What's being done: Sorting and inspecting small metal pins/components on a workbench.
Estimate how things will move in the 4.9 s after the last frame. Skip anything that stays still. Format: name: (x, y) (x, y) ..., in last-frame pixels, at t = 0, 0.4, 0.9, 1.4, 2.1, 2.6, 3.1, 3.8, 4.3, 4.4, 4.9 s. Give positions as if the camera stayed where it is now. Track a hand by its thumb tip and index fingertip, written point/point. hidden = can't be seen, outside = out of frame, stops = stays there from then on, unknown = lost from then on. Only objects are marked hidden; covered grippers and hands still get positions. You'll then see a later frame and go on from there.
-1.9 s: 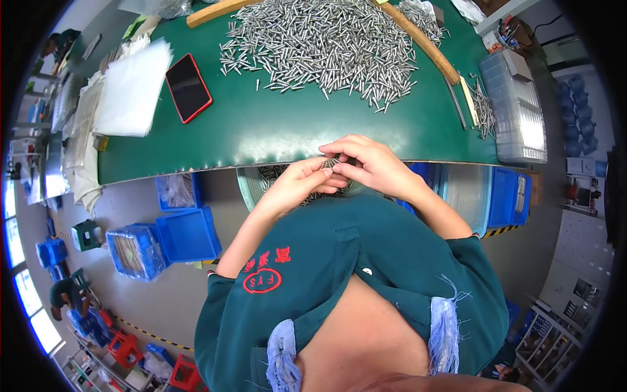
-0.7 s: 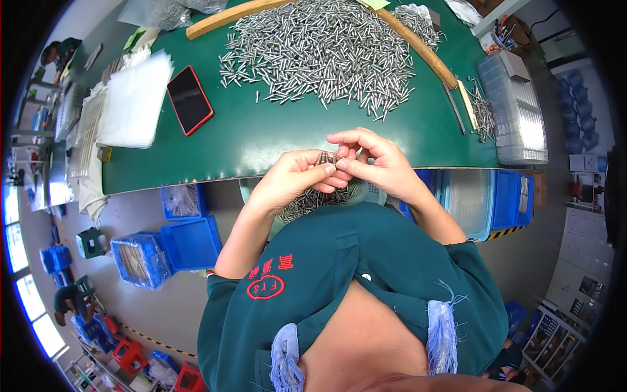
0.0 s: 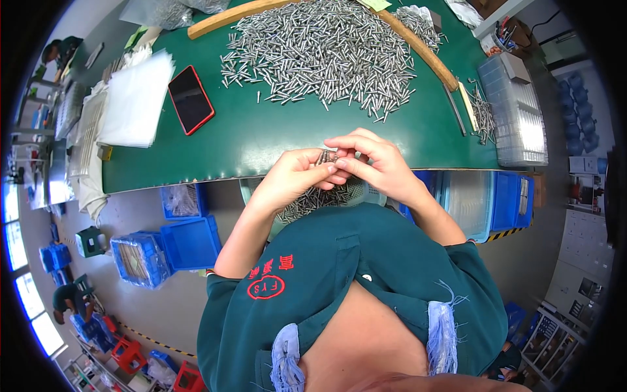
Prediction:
bunch of small metal pins: (328, 157) (326, 154) (343, 134) (340, 153) hidden hidden hidden hidden hidden hidden hidden
bunch of small metal pins: hidden hidden hidden hidden (327, 98) (315, 137) (316, 136) (320, 136) (330, 139) (330, 139) (325, 147)
left hand: (333, 163)/(341, 162) (325, 161)/(329, 156) (335, 163)/(340, 153) (301, 152)/(308, 142) (317, 110)/(322, 97) (306, 143)/(302, 137) (300, 108)/(299, 98) (309, 145)/(310, 132) (310, 141)/(309, 132) (310, 141)/(308, 133) (325, 187)/(335, 185)
right hand: (341, 163)/(329, 145) (330, 159)/(326, 146) (348, 125)/(338, 128) (343, 140)/(333, 143) (341, 115)/(336, 99) (325, 144)/(320, 130) (320, 145)/(317, 135) (321, 147)/(324, 128) (328, 145)/(330, 133) (329, 146)/(330, 133) (328, 150)/(329, 141)

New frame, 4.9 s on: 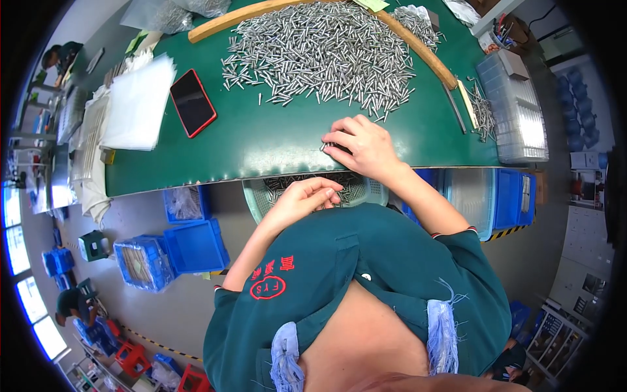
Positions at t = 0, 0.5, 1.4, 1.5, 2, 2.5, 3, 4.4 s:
bunch of small metal pins: (327, 147) (336, 175) (332, 170) (328, 166) (324, 148) (323, 151) (323, 151) (310, 149)
left hand: (328, 187)/(337, 185) (326, 173)/(340, 177) (330, 173)/(342, 175) (328, 168)/(340, 169) (326, 149)/(337, 150) (323, 155)/(336, 152) (322, 152)/(335, 151) (309, 149)/(322, 148)
right hand: (330, 150)/(330, 141) (342, 181)/(332, 168) (341, 176)/(327, 162) (338, 172)/(325, 158) (337, 153)/(324, 126) (341, 152)/(326, 125) (343, 149)/(328, 124) (350, 133)/(334, 125)

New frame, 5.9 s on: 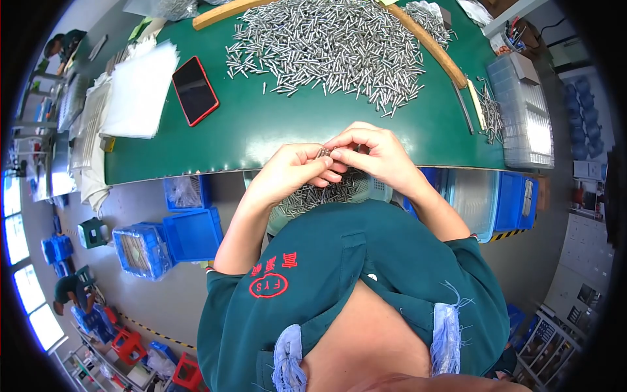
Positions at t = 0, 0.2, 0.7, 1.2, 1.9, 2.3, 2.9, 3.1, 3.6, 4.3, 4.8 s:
bunch of small metal pins: (324, 154) (322, 155) (323, 152) (324, 153) (342, 147) hidden hidden hidden hidden hidden hidden
bunch of small metal pins: hidden hidden hidden hidden hidden hidden (288, 80) (299, 89) (325, 112) (326, 129) (320, 134)
left hand: (331, 157)/(339, 160) (330, 157)/(339, 159) (329, 155)/(337, 160) (327, 158)/(335, 157) (329, 170)/(337, 161) (291, 146)/(300, 139) (294, 94)/(298, 80) (310, 110)/(317, 94) (317, 128)/(316, 108) (319, 134)/(316, 124) (310, 141)/(308, 127)
right hand: (338, 154)/(329, 146) (338, 153)/(328, 144) (341, 150)/(329, 125) (343, 147)/(329, 125) (343, 137)/(335, 139) (333, 170)/(329, 165) (343, 122)/(341, 113) (343, 122)/(342, 111) (338, 127)/(336, 109) (342, 129)/(340, 120) (328, 144)/(326, 129)

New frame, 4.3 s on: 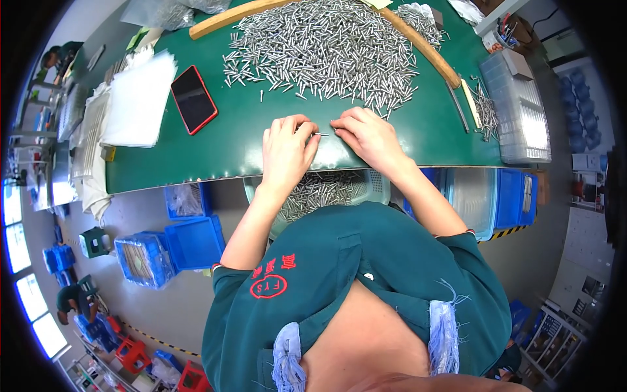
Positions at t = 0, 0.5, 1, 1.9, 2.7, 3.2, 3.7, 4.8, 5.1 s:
bunch of small metal pins: (323, 133) (318, 139) (324, 139) (326, 143) (331, 143) (334, 142) (331, 145) (336, 144) (342, 143)
left hand: (316, 139)/(313, 129) (307, 146)/(306, 133) (306, 143)/(308, 131) (313, 152)/(307, 142) (320, 158)/(320, 146) (319, 161)/(324, 150) (319, 161)/(326, 149) (336, 153)/(331, 138) (339, 149)/(338, 137)
right hand: (339, 134)/(337, 125) (326, 149)/(323, 134) (339, 149)/(336, 134) (335, 155)/(331, 135) (339, 154)/(333, 126) (337, 154)/(337, 131) (338, 152)/(337, 138) (349, 128)/(342, 124) (352, 125)/(344, 122)

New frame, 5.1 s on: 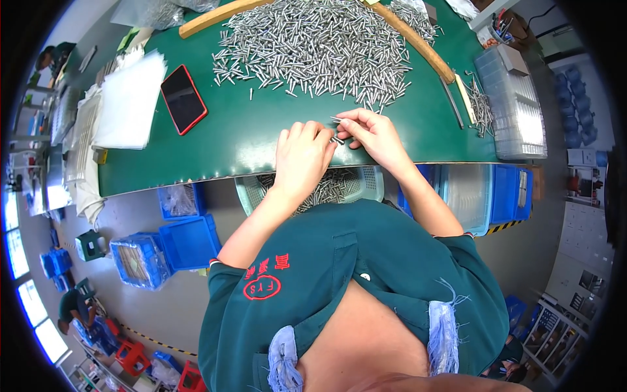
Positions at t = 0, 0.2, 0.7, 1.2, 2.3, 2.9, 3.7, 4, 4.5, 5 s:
bunch of small metal pins: (334, 140) (331, 133) (327, 124) (322, 116) (322, 116) (321, 119) (320, 122) (322, 120) (324, 141) (328, 143)
single metal pin: (336, 119) (341, 113) (344, 112) (419, 41) hidden hidden hidden hidden hidden hidden
left hand: (331, 146)/(329, 134) (327, 137)/(326, 132) (335, 119)/(338, 103) (298, 129)/(297, 115) (297, 123)/(299, 113) (310, 125)/(312, 115) (302, 123)/(297, 120) (312, 130)/(306, 123) (312, 152)/(309, 144) (329, 183)/(336, 178)
right hand: (344, 122)/(336, 118) (346, 115)/(338, 111) (350, 104)/(339, 103) (417, 32)/(412, 31) (347, 131)/(340, 120) (336, 125)/(337, 118) (323, 134)/(320, 107) (325, 136)/(321, 106) (332, 152)/(328, 124) (332, 150)/(328, 137)

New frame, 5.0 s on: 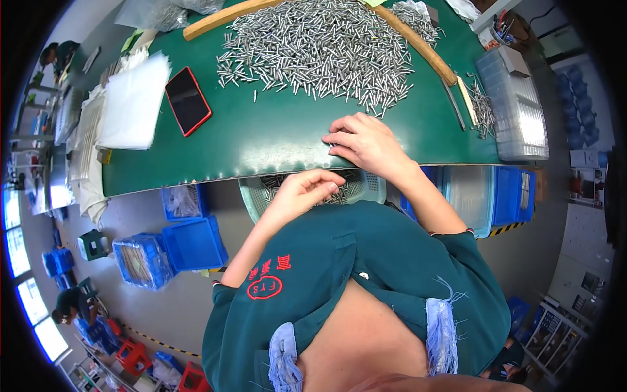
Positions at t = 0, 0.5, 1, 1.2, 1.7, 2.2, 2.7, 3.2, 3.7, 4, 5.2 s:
bunch of small metal pins: (331, 145) (330, 153) (329, 162) (328, 157) (325, 159) (325, 160) (319, 163) (326, 159) (341, 151) hidden hidden
single metal pin: (255, 96) (255, 96) (255, 96) (255, 96) (255, 96) (255, 96) (255, 96) (255, 96) (255, 96) (255, 96) (285, 100)
left hand: (332, 185)/(339, 180) (328, 176)/(342, 176) (330, 169)/(341, 170) (328, 162)/(339, 164) (329, 161)/(336, 160) (329, 166)/(329, 160) (326, 167)/(321, 166) (329, 172)/(321, 132) (285, 138)/(280, 108) (264, 123)/(257, 103) (312, 140)/(308, 109)
right hand: (335, 152)/(330, 139) (337, 187)/(332, 175) (339, 166)/(323, 150) (340, 166)/(324, 143) (338, 168)/(322, 140) (332, 166)/(324, 148) (326, 164)/(326, 157) (331, 149)/(326, 150) (344, 138)/(336, 142) (331, 162)/(325, 161) (347, 137)/(340, 120)

